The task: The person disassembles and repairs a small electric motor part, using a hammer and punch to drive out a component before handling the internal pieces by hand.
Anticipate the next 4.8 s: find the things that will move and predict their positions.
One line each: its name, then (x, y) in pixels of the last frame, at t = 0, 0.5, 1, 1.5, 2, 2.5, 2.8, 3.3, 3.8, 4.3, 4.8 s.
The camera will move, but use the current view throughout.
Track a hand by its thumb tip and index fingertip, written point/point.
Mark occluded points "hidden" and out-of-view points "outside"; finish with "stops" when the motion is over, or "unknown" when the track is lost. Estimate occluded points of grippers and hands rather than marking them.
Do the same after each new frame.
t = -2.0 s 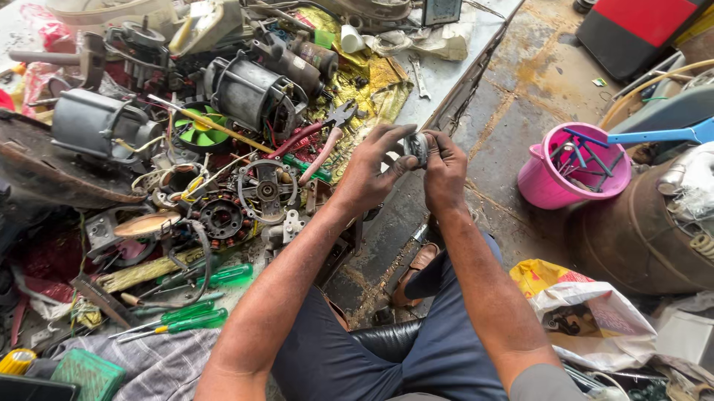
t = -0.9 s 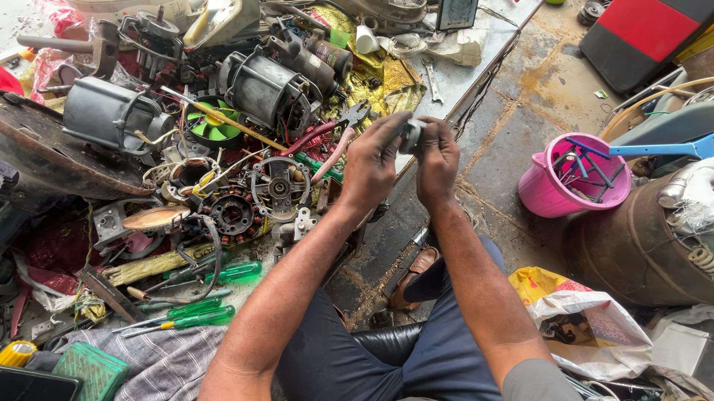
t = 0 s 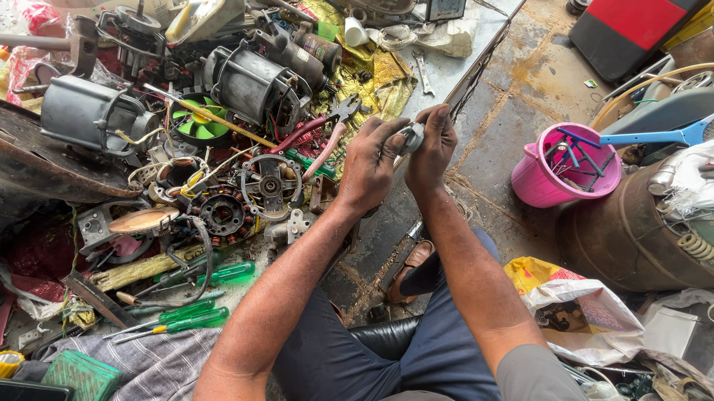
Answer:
round silver cast-metal part: (412, 138) (403, 137) (405, 141) (409, 131) (432, 147) (432, 170) (423, 173) (454, 201) (474, 222) (450, 235) (444, 247)
small dark metal plate: hidden hidden hidden hidden (349, 122) (380, 154) (392, 159) (415, 170) hidden hidden hidden
left hand: (404, 135)/(406, 118) (394, 128)/(402, 118) (385, 121)/(397, 124) (363, 120)/(376, 114) (355, 138)/(355, 109) (366, 147)/(358, 105) (371, 164)/(382, 145) (402, 173)/(408, 169) (337, 280)/(335, 282) (460, 290)/(441, 233) (452, 272)/(456, 229)
right hand: (445, 109)/(422, 125) (434, 109)/(414, 124) (437, 106)/(412, 123) (436, 96)/(409, 114) (463, 118)/(432, 129) (464, 142)/(434, 152) (451, 147)/(421, 158) (483, 179)/(453, 186) (494, 201)/(470, 211) (476, 218)/(464, 223) (467, 243)/(455, 236)

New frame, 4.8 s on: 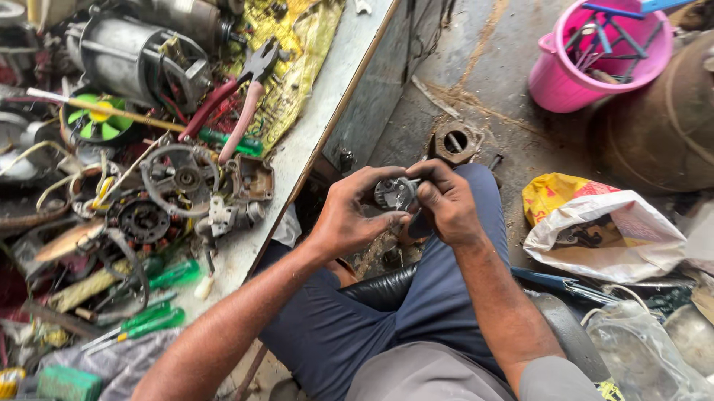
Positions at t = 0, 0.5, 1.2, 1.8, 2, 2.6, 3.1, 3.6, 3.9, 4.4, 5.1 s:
round silver cast-metal part: (397, 194) (399, 201) (400, 194) (399, 197) (398, 197) (401, 180) (394, 178) (396, 180) (395, 179) (394, 185) (393, 192)
left hand: (406, 222)/(402, 172) (405, 229)/(397, 169) (404, 225)/(393, 170) (403, 228)/(393, 174) (402, 227)/(393, 174) (388, 197)/(393, 163) (373, 181)/(393, 189) (377, 184)/(393, 170) (379, 184)/(392, 177) (380, 186)/(395, 177) (377, 182)/(397, 171)
right hand: (426, 184)/(415, 178) (421, 195)/(413, 188) (427, 189)/(409, 176) (429, 193)/(413, 177) (427, 196)/(416, 171) (425, 195)/(416, 173) (422, 198)/(416, 171) (424, 198)/(416, 175) (421, 200)/(415, 173) (423, 202)/(418, 174) (412, 199)/(410, 170)

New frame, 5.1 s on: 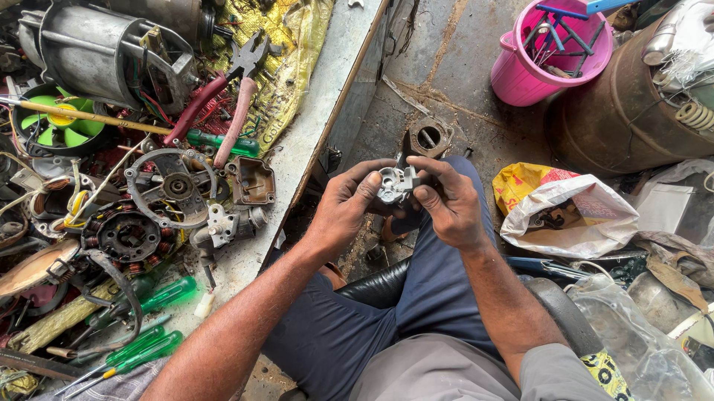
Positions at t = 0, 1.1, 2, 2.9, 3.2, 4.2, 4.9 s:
left hand: (380, 176)/(397, 163) (372, 176)/(399, 207) (385, 182)/(397, 170) (397, 195)/(388, 169) (407, 208)/(390, 173) (411, 209)/(391, 158) (407, 206)/(390, 159)
right hand: (416, 191)/(412, 162) (413, 197)/(406, 174) (429, 184)/(413, 169) (427, 176)/(410, 154) (417, 180)/(403, 155) (404, 188)/(402, 159) (399, 190)/(394, 163)

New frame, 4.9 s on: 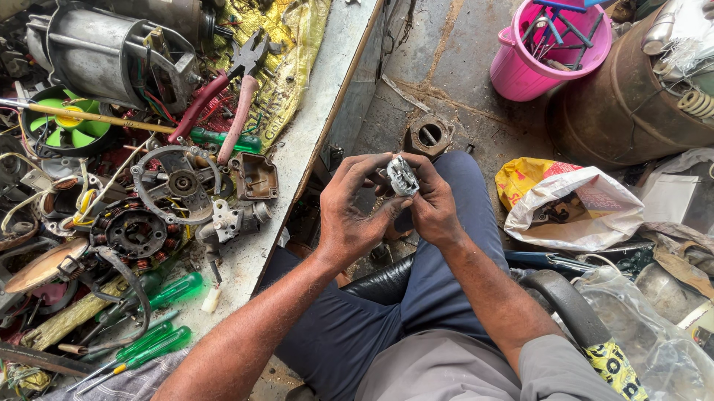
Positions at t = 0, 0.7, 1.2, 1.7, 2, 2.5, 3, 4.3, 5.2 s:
round silver cast-metal part: (402, 176) (401, 180) (396, 177) (400, 175) (398, 178) (400, 187) (397, 189) (471, 235) (460, 194)
left hand: (408, 202)/(390, 155) (404, 204)/(393, 164) (396, 200)/(390, 161) (399, 204)/(395, 167) (398, 208)/(393, 171) (406, 216)/(389, 172) (408, 221)/(389, 174) (471, 250)/(481, 226) (461, 200)/(463, 186)
right hand: (401, 186)/(395, 159) (399, 184)/(392, 156) (410, 190)/(403, 153) (402, 195)/(410, 161) (406, 190)/(411, 161) (399, 206)/(413, 168) (403, 203)/(406, 176) (499, 282)/(522, 251) (493, 198)/(482, 190)

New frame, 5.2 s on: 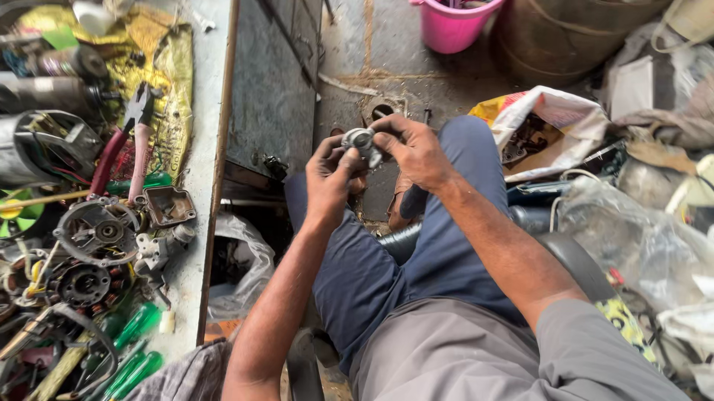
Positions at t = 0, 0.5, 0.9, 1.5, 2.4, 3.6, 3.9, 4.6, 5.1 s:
round silver cast-metal part: (360, 145) (364, 118) (378, 139) (376, 139) (387, 141) (381, 118) stops
steel hammer: hidden hidden hidden (417, 119) (417, 119) (451, 140) (468, 135) (467, 119) (440, 83)
blue-black steel punch: (427, 117) (427, 117) (427, 117) (427, 117) (427, 117) (427, 117) (408, 106) (358, 77) (360, 91)
left hand: (354, 150)/(355, 138) (367, 120)/(357, 120) (382, 141)/(373, 139) (379, 141)/(371, 140) (388, 146)/(381, 143) (422, 137)/(417, 130) (424, 125)/(422, 122) (363, 84)/(365, 88) (369, 99)/(370, 102)
right hand: (376, 137)/(369, 133) (389, 64)/(387, 59) (407, 59)/(406, 56) (415, 72)/(417, 67) (412, 85)/(413, 75) (440, 140)/(453, 143) (459, 137)/(471, 133) (462, 120)/(471, 120) (429, 86)/(433, 88)

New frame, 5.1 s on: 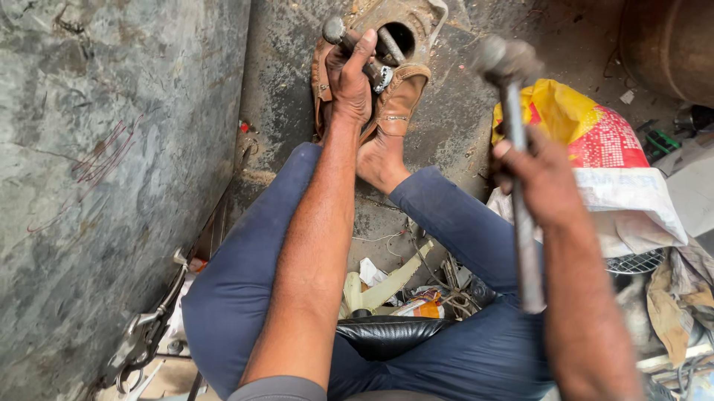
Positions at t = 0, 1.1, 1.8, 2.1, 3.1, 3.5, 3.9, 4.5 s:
steel hammer: (513, 120) (446, 126) (479, 119) (426, 94) (488, 156) (489, 153) (468, 154) (404, 171)
blue-black steel punch: (355, 49) (359, 61) (383, 61) (384, 70) (390, 96) (352, 80) (340, 91) (342, 96)
left hand: (367, 37)/(366, 46) (386, 46)/(386, 63) (402, 65)/(398, 68) (399, 64)/(396, 61) (426, 98)/(417, 92) (373, 76)/(375, 82) (358, 73)/(356, 84) (371, 77)/(359, 82)
right hand: (493, 149)/(497, 145) (443, 170)/(460, 119) (463, 168)/(487, 113) (435, 143)/(444, 85) (481, 194)/(496, 146) (481, 190)/(495, 146) (462, 189)/(475, 145) (413, 211)/(416, 165)

